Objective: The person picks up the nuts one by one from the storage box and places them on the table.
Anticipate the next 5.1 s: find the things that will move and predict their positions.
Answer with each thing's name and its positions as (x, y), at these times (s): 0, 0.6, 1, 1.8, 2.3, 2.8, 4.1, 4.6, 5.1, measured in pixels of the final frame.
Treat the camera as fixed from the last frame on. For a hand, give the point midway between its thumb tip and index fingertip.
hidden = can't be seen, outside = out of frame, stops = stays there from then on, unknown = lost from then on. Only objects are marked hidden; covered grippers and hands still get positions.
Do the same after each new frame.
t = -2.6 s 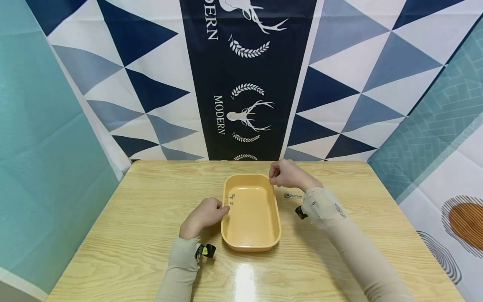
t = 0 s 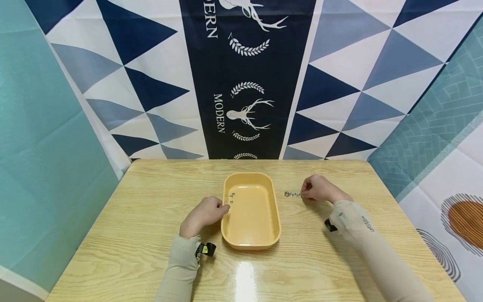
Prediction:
right hand: (311, 194) (311, 196) (310, 194) (290, 170) (266, 176) (248, 188) (238, 204) (241, 199) (245, 199)

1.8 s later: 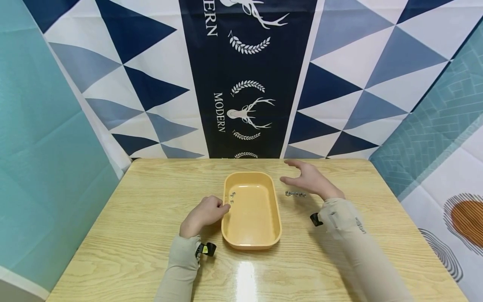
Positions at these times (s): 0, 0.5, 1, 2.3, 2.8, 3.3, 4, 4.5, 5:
right hand: (291, 170) (267, 176) (249, 188) (239, 203) (242, 199) (245, 199) (247, 198) (248, 197) (251, 193)

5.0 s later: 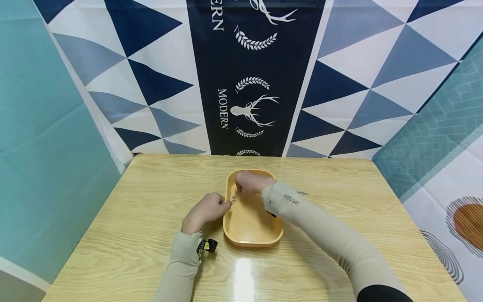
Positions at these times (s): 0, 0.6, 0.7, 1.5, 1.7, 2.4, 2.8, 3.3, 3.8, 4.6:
small silver metal nut: (239, 189) (244, 184) (245, 183) (259, 172) (265, 171) (289, 175) (301, 176) (306, 182) (309, 188) (309, 194)
right hand: (253, 191) (257, 186) (258, 184) (269, 174) (275, 173) (299, 176) (310, 177) (316, 184) (319, 189) (319, 195)

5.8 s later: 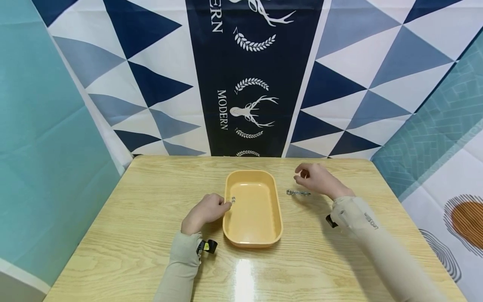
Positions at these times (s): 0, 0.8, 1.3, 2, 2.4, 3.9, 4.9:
right hand: (303, 176) (278, 156) (269, 156) (257, 166) (254, 170) (240, 193) (242, 199)

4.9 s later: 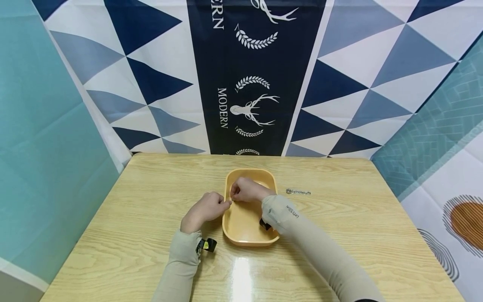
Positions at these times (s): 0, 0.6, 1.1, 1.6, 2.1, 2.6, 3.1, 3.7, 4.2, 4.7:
small silver metal nut: (232, 197) (234, 197) (238, 197) (242, 197) (242, 196) (244, 193) (251, 189) (261, 183) (272, 180) (283, 179)
right hand: (241, 198) (244, 197) (247, 198) (252, 198) (253, 197) (255, 193) (260, 189) (270, 183) (281, 180) (292, 179)

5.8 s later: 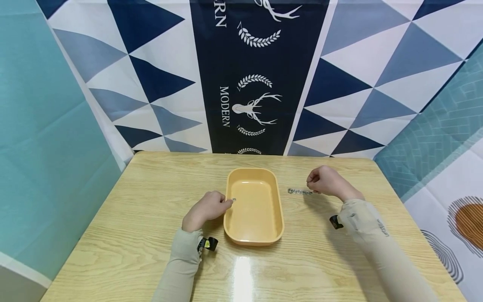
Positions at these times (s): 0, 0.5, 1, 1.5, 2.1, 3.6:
small silver metal nut: (308, 185) (313, 188) (315, 194) stops
right hand: (316, 185) (322, 188) (324, 194) (323, 196) (322, 196) (315, 174)

